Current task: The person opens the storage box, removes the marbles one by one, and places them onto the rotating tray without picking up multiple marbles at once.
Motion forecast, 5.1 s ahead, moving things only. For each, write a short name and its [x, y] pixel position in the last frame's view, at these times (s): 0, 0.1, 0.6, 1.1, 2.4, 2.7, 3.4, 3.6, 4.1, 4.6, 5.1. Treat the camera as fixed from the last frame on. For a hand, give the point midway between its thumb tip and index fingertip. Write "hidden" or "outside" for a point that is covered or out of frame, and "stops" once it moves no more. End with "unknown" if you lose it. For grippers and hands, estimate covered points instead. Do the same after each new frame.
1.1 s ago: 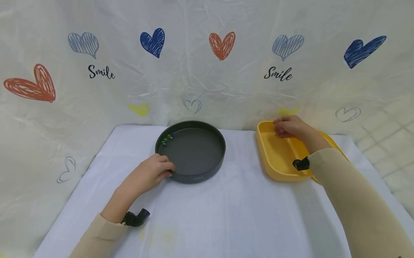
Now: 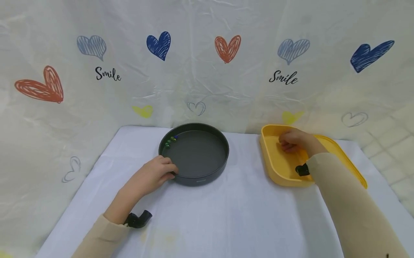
green glass marble: hidden hidden [275, 140] [269, 134] [216, 136] [208, 139] [194, 153] [192, 157] hidden hidden hidden
right hand: [285, 142] [285, 142] [282, 140] [275, 131] [224, 132] [215, 137] [199, 154] [197, 159] [197, 164] [199, 154] [241, 127]

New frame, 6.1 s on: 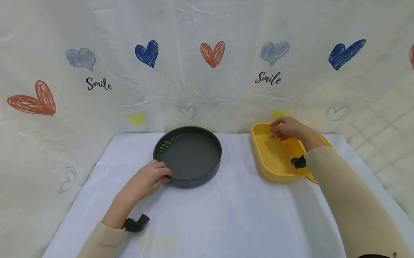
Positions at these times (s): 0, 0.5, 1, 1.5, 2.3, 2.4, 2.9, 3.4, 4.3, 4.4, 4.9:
green glass marble: [271, 138] [271, 138] hidden hidden [260, 136] [259, 134] [247, 133] [224, 141] [192, 154] [191, 155] [191, 160]
right hand: [277, 129] [277, 133] [275, 139] [274, 144] [267, 136] [266, 134] [253, 132] [229, 138] [200, 155] [199, 156] [197, 161]

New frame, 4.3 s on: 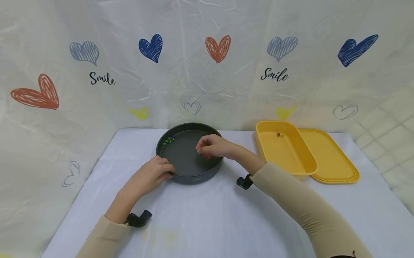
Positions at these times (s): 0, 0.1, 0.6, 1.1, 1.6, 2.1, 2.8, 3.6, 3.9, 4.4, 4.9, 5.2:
green glass marble: [197, 151] [196, 152] [196, 157] [186, 173] [186, 173] hidden hidden hidden hidden hidden hidden hidden
red glass marble: [278, 135] [278, 135] [278, 135] [278, 135] [278, 135] [278, 135] hidden hidden hidden hidden hidden [264, 141]
right hand: [203, 152] [202, 153] [201, 159] [202, 160] [208, 150] [236, 131] [268, 129] [282, 135] [280, 138] [275, 148] [274, 149] [271, 142]

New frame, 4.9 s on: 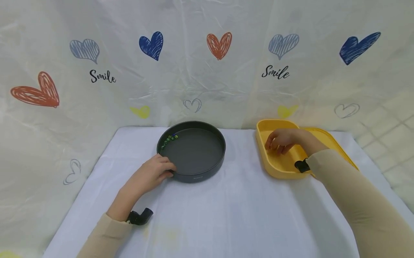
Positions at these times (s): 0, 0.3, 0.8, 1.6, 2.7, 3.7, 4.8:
red glass marble: hidden [266, 139] [248, 132] [206, 142] [191, 160] hidden [164, 149]
right hand: [275, 148] [272, 140] [254, 132] [212, 143] [198, 161] [268, 122] [275, 138]

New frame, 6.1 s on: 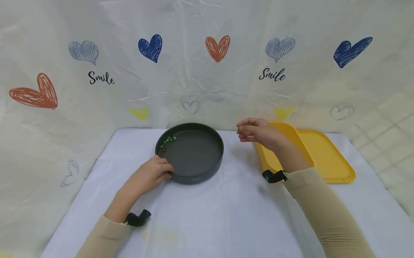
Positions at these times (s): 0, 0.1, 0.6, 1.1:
yellow glass marble: [238, 129] [235, 130] [215, 132] hidden
right hand: [244, 129] [241, 128] [220, 132] unknown

